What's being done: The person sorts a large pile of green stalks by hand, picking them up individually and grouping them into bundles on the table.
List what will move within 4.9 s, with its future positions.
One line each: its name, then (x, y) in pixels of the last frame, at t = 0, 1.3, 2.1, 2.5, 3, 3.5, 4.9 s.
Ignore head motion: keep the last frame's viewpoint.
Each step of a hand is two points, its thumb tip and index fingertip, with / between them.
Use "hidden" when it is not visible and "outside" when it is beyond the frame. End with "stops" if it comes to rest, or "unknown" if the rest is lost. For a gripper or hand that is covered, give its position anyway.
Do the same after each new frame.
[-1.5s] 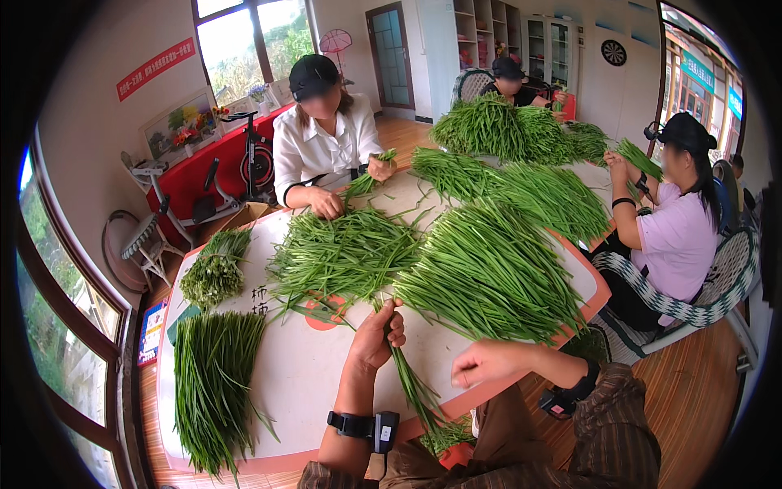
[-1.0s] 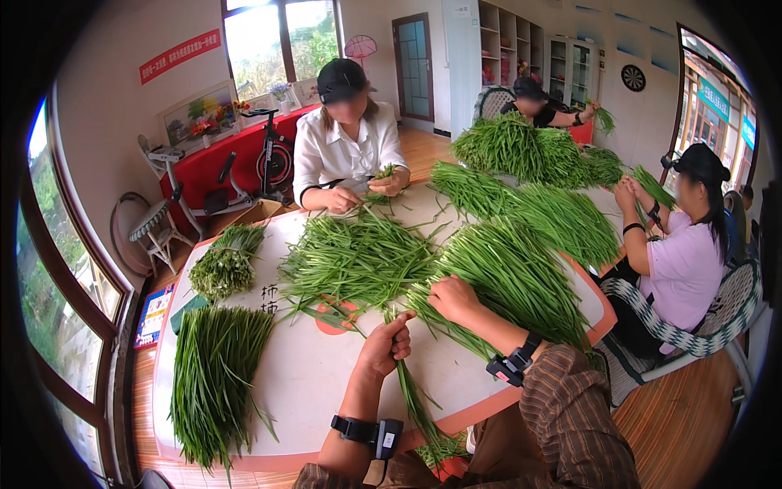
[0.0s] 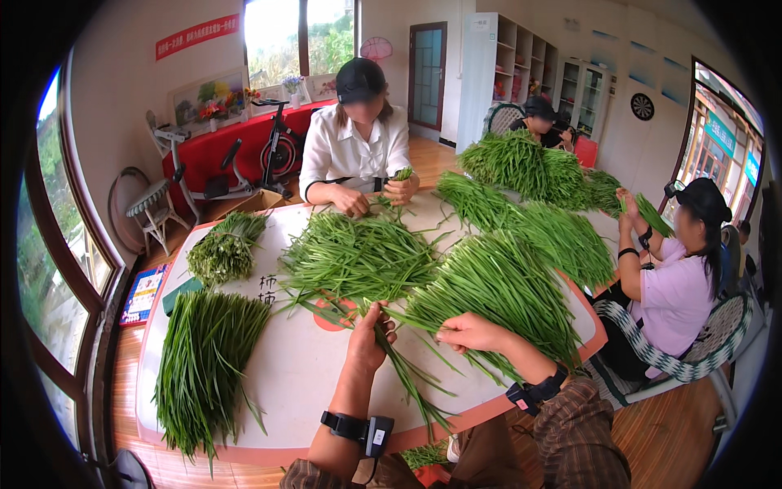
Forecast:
bunch of green stalks: (402, 367) (407, 382) (407, 382) (403, 386) (407, 380) (407, 379) (395, 372)
left hand: (377, 302)/(388, 303) (396, 308)/(406, 309) (382, 306)/(394, 309) (394, 310)/(406, 307) (405, 315)/(410, 315) (400, 311)/(408, 310) (359, 308)/(368, 308)
right hand: (440, 336)/(445, 344) (426, 323)/(426, 325) (421, 308)/(428, 303) (433, 303)/(431, 306) (416, 320)/(415, 326) (417, 322)/(414, 328) (421, 396)/(430, 400)

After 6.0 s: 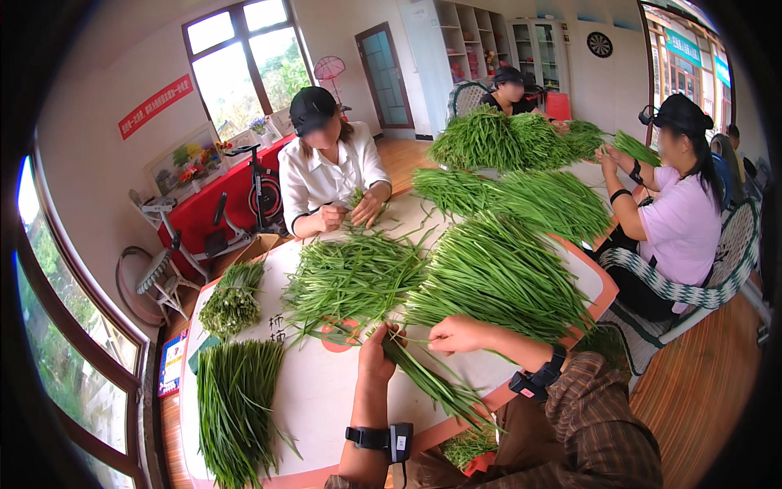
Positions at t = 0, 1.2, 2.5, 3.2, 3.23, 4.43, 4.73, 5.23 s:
left hand: (382, 322)/(390, 324) (388, 322)/(391, 322) (402, 324)/(414, 324) (403, 321)/(413, 318) (402, 321)/(413, 318) (387, 322)/(395, 319) (403, 324)/(407, 322) (395, 324)/(407, 321)
right hand: (430, 346)/(434, 347) (419, 329)/(418, 327) (419, 298)/(430, 297) (434, 336)/(433, 334) (433, 338)/(433, 335) (427, 307)/(429, 307) (420, 325)/(423, 328) (418, 313)/(419, 320)

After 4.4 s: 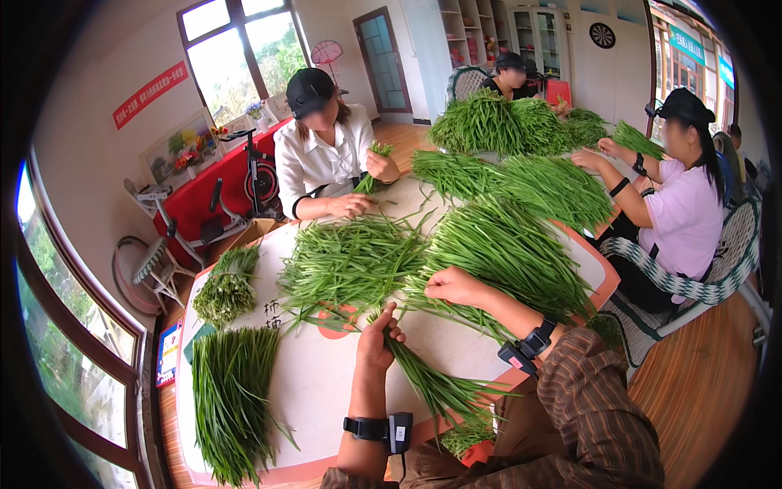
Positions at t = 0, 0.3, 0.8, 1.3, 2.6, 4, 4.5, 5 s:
left hand: (385, 308)/(393, 305) (401, 310)/(405, 308) (392, 310)/(405, 307) (397, 308)/(406, 307) (398, 309)/(408, 308) (386, 309)/(396, 309) (390, 307)/(401, 308) (397, 307)/(406, 306)
right hand: (425, 292)/(428, 293) (419, 311)/(421, 314) (416, 299)/(418, 306) (416, 298)/(418, 303) (415, 299)/(418, 297) (430, 308)/(436, 300) (434, 298)/(437, 293) (437, 290)/(437, 289)

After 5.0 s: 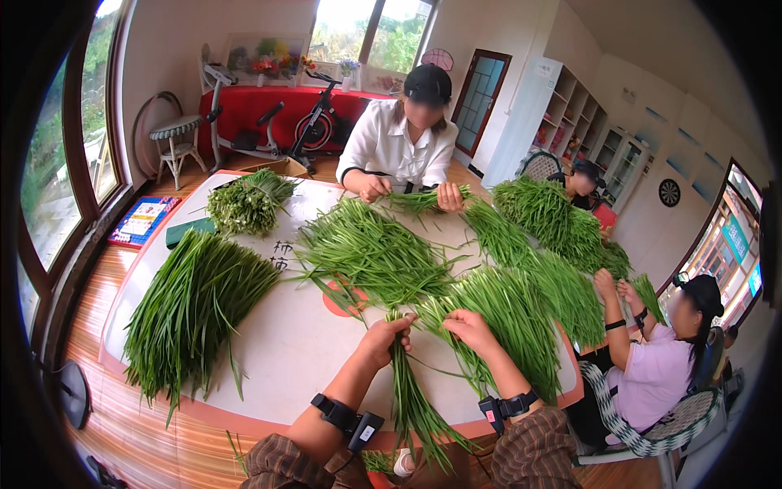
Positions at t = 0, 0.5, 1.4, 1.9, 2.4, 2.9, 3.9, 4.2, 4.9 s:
bunch of green stalks: (408, 389) (408, 391) (404, 388) (406, 390) (400, 386) (395, 386) (380, 363) (339, 339) (270, 344)
left hand: (408, 317)/(415, 321) (416, 320)/(415, 326) (408, 318)/(414, 318) (416, 320)/(418, 325) (411, 320)/(408, 328) (410, 320)/(414, 325) (371, 288)/(381, 294) (307, 246)/(319, 254) (229, 140)/(249, 157)
right hand: (446, 323)/(445, 322) (430, 334)/(429, 331) (581, 249)/(569, 245) (426, 329)/(419, 338) (418, 331)/(417, 340) (422, 332)/(424, 341) (452, 366)/(451, 367) (480, 390)/(482, 388) (466, 396)/(470, 396)

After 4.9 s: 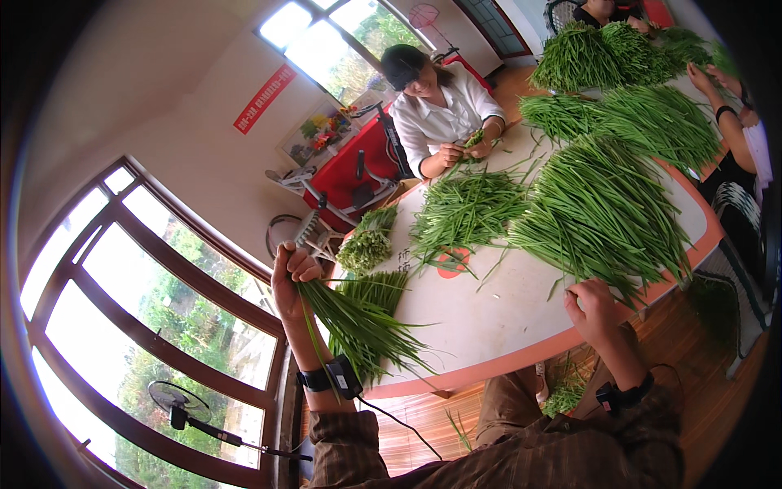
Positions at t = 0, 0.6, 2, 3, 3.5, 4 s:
bunch of green stalks: (346, 318) (283, 376) (352, 331) (358, 332) (349, 342) hidden
left hand: (279, 248)/(287, 249) (231, 322)/(240, 322) (331, 305)/(335, 316) (336, 311)/(337, 322) (323, 334)/(330, 345) (321, 337)/(323, 342)

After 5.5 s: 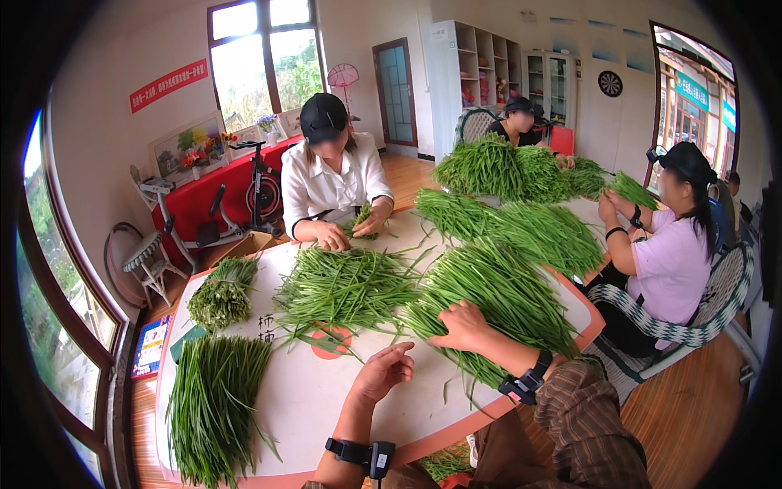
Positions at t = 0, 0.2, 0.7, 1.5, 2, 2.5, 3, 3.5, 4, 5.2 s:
small bunch of green stalks: hidden hidden hidden (417, 363) (392, 388) (393, 380) (388, 369) (391, 396) (393, 396) (381, 391)
left hand: (399, 351)/(412, 347) (398, 351)/(410, 347) (399, 349)/(410, 345) (386, 345)/(397, 343) (383, 345)/(393, 343) (386, 343)/(400, 338) (367, 340)/(375, 340) (370, 338)/(382, 338) (384, 343)/(396, 339) (355, 336)/(370, 334)
right hand: (436, 337)/(446, 323) (447, 341)/(455, 329) (462, 322)/(471, 316) (419, 354)/(423, 355) (445, 322)/(448, 322) (405, 352)/(412, 359) (415, 372)/(426, 378) (441, 330)/(449, 328) (420, 337)/(424, 335) (418, 364)/(424, 359)

